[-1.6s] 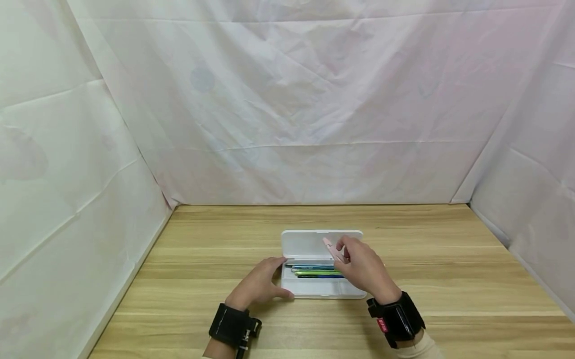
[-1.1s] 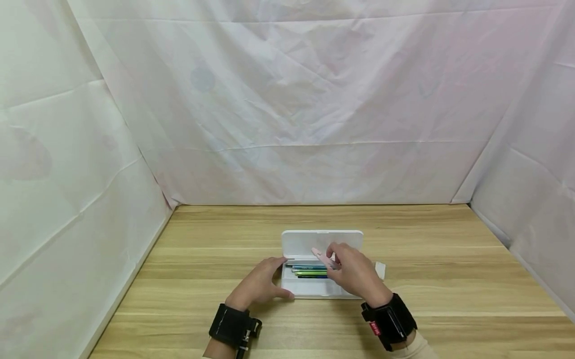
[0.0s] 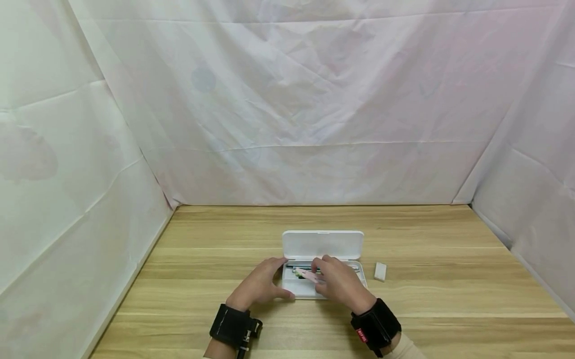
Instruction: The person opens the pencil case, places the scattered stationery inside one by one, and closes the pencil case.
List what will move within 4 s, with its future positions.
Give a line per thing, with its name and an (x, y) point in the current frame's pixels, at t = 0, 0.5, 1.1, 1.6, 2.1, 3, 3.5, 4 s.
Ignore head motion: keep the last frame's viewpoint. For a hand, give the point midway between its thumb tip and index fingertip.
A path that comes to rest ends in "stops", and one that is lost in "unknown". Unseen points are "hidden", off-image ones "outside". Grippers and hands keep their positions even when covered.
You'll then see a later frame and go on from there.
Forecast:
pink drawing compass: (312, 277) (310, 280) (309, 282) (308, 283) (306, 286) stops

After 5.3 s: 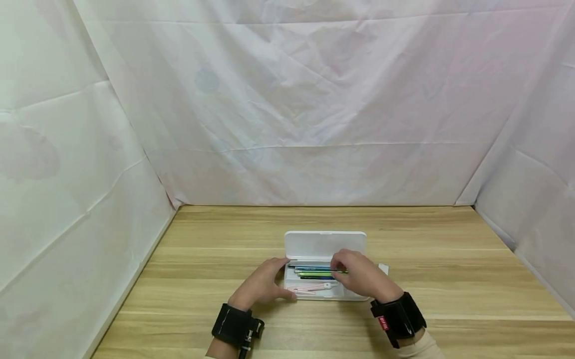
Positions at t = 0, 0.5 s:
right hand: (334, 276) (352, 267)

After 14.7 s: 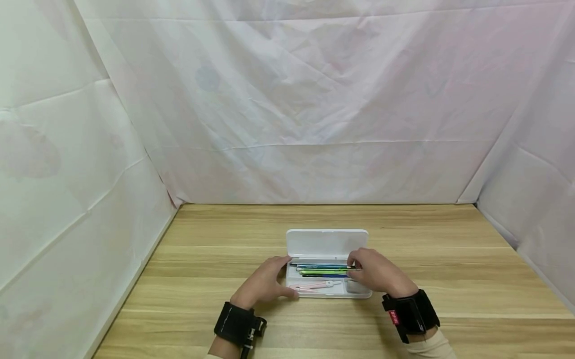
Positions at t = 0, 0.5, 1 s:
right hand: (350, 274) (352, 260) unknown

